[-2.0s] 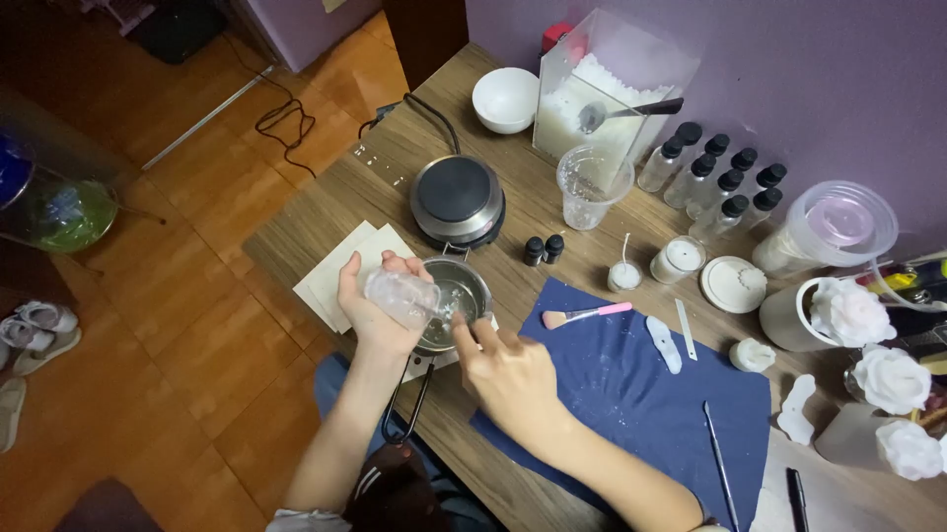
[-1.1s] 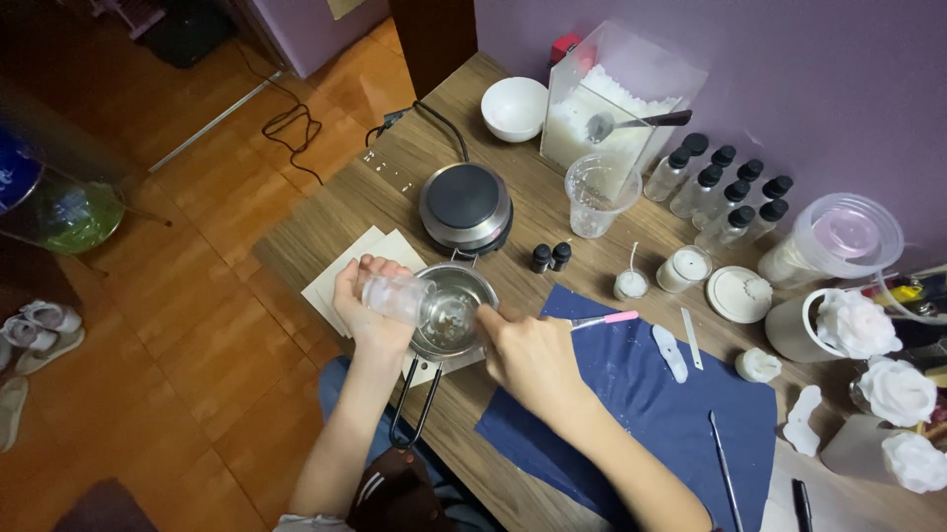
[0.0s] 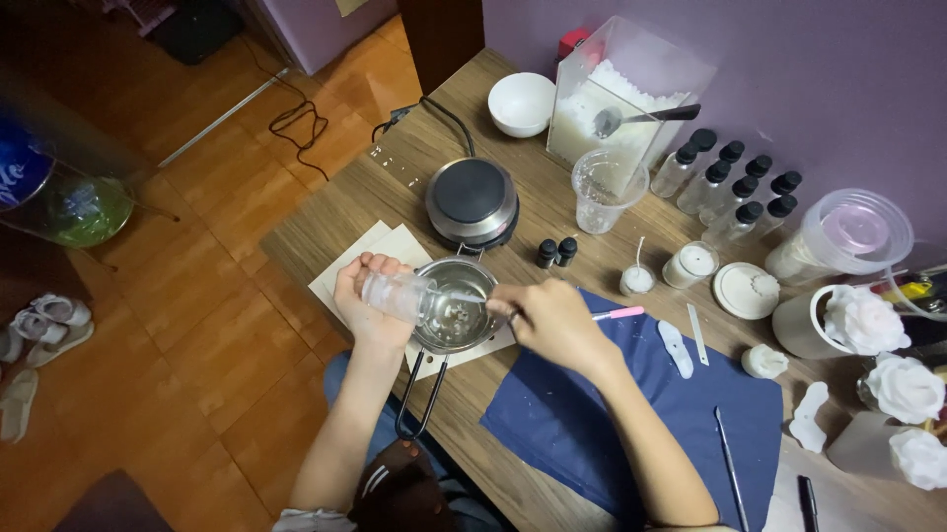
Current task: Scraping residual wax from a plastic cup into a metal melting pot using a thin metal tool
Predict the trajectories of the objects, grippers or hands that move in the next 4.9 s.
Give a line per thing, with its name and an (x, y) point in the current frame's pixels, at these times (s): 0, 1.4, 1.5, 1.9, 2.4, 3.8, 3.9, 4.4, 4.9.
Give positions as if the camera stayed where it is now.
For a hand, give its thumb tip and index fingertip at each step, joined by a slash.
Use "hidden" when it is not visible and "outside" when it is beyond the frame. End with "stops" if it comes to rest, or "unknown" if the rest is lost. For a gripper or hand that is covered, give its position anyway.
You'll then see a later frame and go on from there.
small clear plastic cup: (397, 296) (410, 294) (406, 292) (398, 292) (399, 294) (426, 294) (418, 293) (430, 291) (431, 276)
thin metal scraping tool: (478, 300) (482, 292) (484, 297) (483, 292) (487, 303) (461, 296) (457, 304) (465, 288) (473, 276)
left hand: (359, 257)/(364, 261) (370, 258)/(375, 261) (365, 257)/(372, 261) (357, 254)/(362, 258) (359, 256)/(366, 259) (396, 251)/(437, 272) (387, 248)/(430, 270) (405, 251)/(436, 263) (437, 256)/(435, 264)
right hand: (494, 310)/(496, 316) (509, 301)/(512, 309) (507, 307)/(510, 314) (500, 297)/(503, 307) (504, 315)/(492, 316) (497, 319)/(479, 298) (492, 322)/(475, 302) (501, 313)/(480, 290) (487, 293)/(482, 279)

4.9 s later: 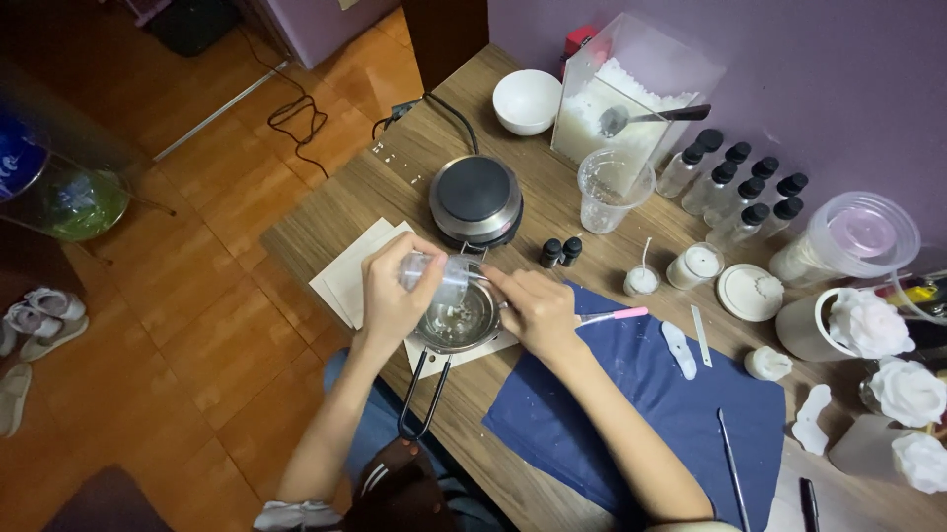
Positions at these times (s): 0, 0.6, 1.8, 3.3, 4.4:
small clear plastic cup: (436, 276) (415, 292) (448, 309) (441, 300) (422, 281)
thin metal scraping tool: (478, 276) (515, 286) (511, 269) (477, 300) (481, 298)
left hand: (442, 255)/(440, 264) (405, 256)/(414, 272) (450, 273)/(451, 283) (425, 250)/(436, 272) (401, 234)/(416, 253)
right hand: (491, 293)/(487, 279) (535, 293)/(546, 293) (537, 289)/(535, 274) (507, 311)/(500, 317) (520, 315)/(506, 309)

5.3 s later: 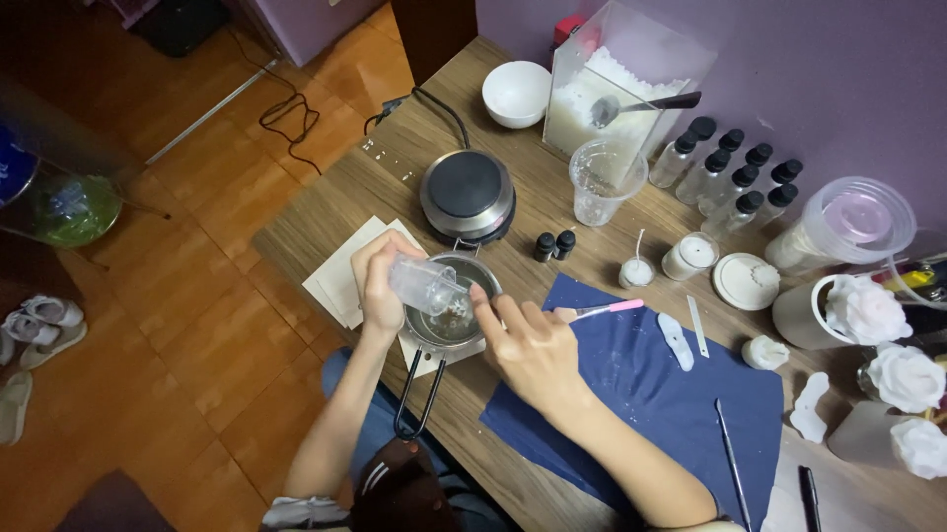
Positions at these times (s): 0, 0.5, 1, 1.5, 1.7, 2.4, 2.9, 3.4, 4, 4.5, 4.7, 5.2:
small clear plastic cup: (423, 284) (414, 294) (390, 283) (432, 305) (435, 303) (436, 312) (382, 289) (405, 293) (410, 286) (415, 280) (396, 274) (393, 274)
thin metal scraping tool: (463, 291) (460, 310) (509, 287) (499, 271) (499, 270) (514, 289) (533, 289) (464, 293) (455, 288) (458, 282) (490, 300) (486, 296)
left hand: (394, 243)/(424, 263) (382, 256)/(412, 269) (356, 234)/(392, 259) (445, 270)/(442, 269) (443, 268)/(440, 265) (443, 276)/(444, 280) (376, 238)/(382, 238) (369, 248)/(384, 251) (371, 249)/(391, 256) (380, 240)/(396, 245) (357, 238)/(376, 241) (353, 233)/(374, 239)
right hand: (498, 322)/(482, 301) (483, 332)/(482, 333) (524, 295)/(522, 294) (521, 278)/(515, 269) (522, 279)/(519, 270) (559, 306)/(558, 317) (541, 304)/(548, 303) (507, 315)/(480, 298) (497, 316)/(474, 296) (501, 300)/(480, 289) (519, 313)/(510, 318) (523, 316)/(522, 323)

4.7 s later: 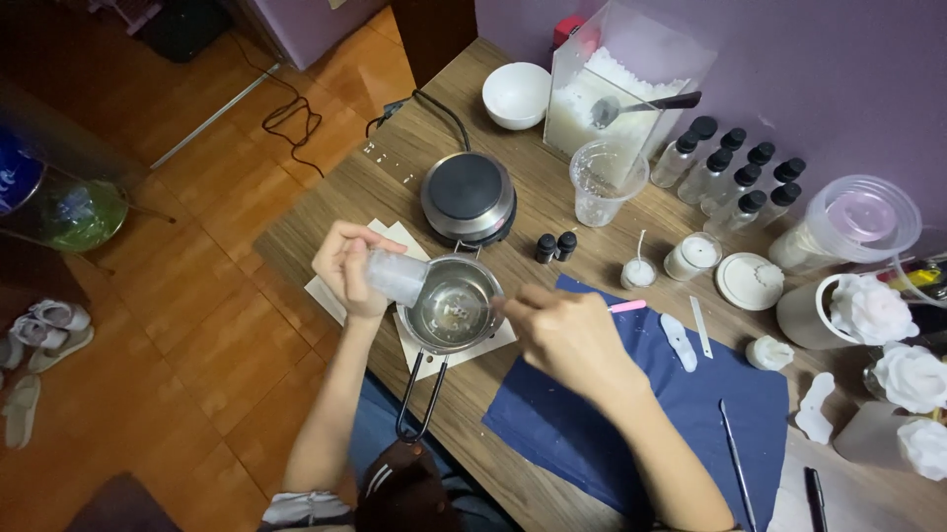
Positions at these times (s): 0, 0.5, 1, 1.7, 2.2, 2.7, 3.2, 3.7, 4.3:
small clear plastic cup: (397, 276) (394, 277) (406, 274) (373, 266) (459, 382) (556, 388) stops
thin metal scraping tool: (490, 303) (487, 298) (489, 301) (509, 288) (523, 279) (526, 288) (511, 287) stops
left hand: (357, 241)/(377, 244) (353, 237)/(374, 242) (377, 226)/(398, 234) (330, 219)/(357, 223) (459, 412)/(468, 343) (571, 415)/(559, 355) (425, 278)/(421, 254) (466, 287)/(458, 288) (455, 284)/(460, 285)
right hand: (519, 316)/(510, 321) (523, 319)/(522, 325) (530, 319)/(517, 314) (532, 329)/(539, 336) (553, 285)/(553, 291) (559, 299)/(540, 290) (535, 304)/(543, 300) (529, 301)/(531, 297) (536, 302)/(531, 295)

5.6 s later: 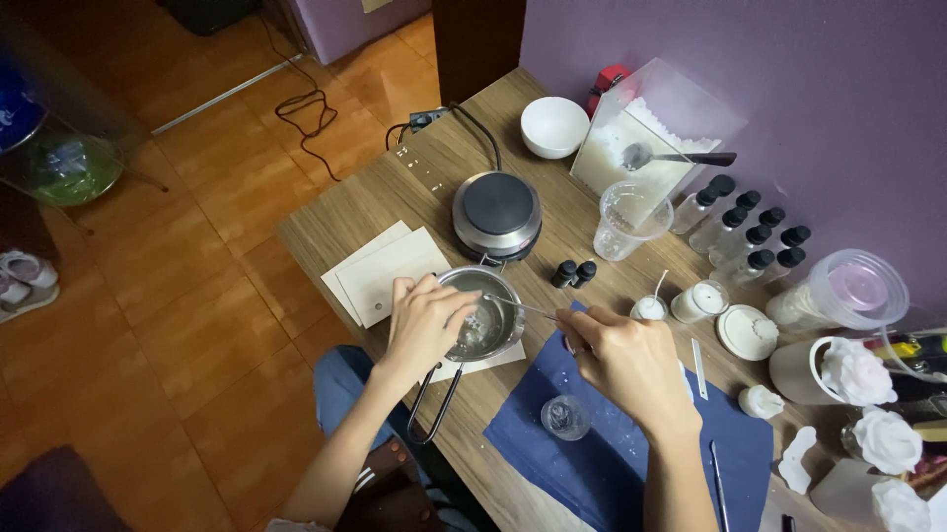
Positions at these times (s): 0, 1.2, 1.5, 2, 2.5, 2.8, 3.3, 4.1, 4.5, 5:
small clear plastic cup: (565, 417) (565, 417) (565, 417) (565, 417) (566, 424) (496, 425) (453, 296) (465, 297) (456, 286) (473, 290)
thin metal scraping tool: (536, 309) (551, 296) (548, 299) (558, 288) (599, 287) (609, 294) (570, 294) (534, 292) stops
left hand: (474, 308)/(478, 303) (474, 305)/(469, 311) (460, 302)/(464, 308) (478, 339)/(498, 307) (568, 447)/(574, 403) (521, 415)/(502, 384) (471, 315)/(453, 283) (458, 286)/(461, 278) (445, 275)/(446, 257) (464, 300)/(465, 271)
right hand: (575, 331)/(575, 338) (584, 328)/(579, 326) (582, 327)/(584, 339) (601, 311)/(595, 314) (633, 306)/(627, 301) (660, 338)/(640, 312) (590, 313)/(580, 298) (487, 316)/(479, 316) (485, 315)/(488, 319) (479, 318)/(488, 306)

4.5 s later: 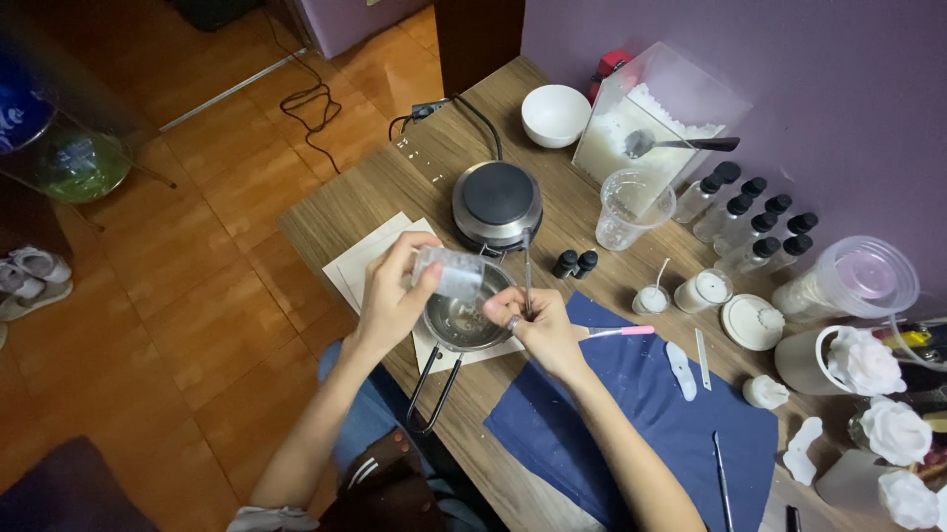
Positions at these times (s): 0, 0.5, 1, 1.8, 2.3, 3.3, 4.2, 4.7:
small clear plastic cup: (450, 275) (467, 279) (473, 287) (417, 274) (387, 262) (461, 279) (452, 274) (473, 280)
thin metal scraping tool: (528, 284) (530, 282) (523, 290) (506, 292) (515, 285) (466, 304) (465, 312) (467, 302)
left hand: (441, 264)/(442, 246) (460, 289)/(461, 260) (475, 310)/(471, 277) (395, 245)/(421, 251) (364, 231)/(380, 228) (453, 243)/(461, 257) (424, 228)/(442, 237) (447, 244)/(460, 246)
right hand: (482, 305)/(485, 309) (477, 308)/(486, 296) (482, 302)/(484, 298) (486, 307)/(495, 309) (516, 292)/(519, 295) (495, 363)/(468, 303) (505, 388)/(475, 321) (499, 364)/(476, 304)

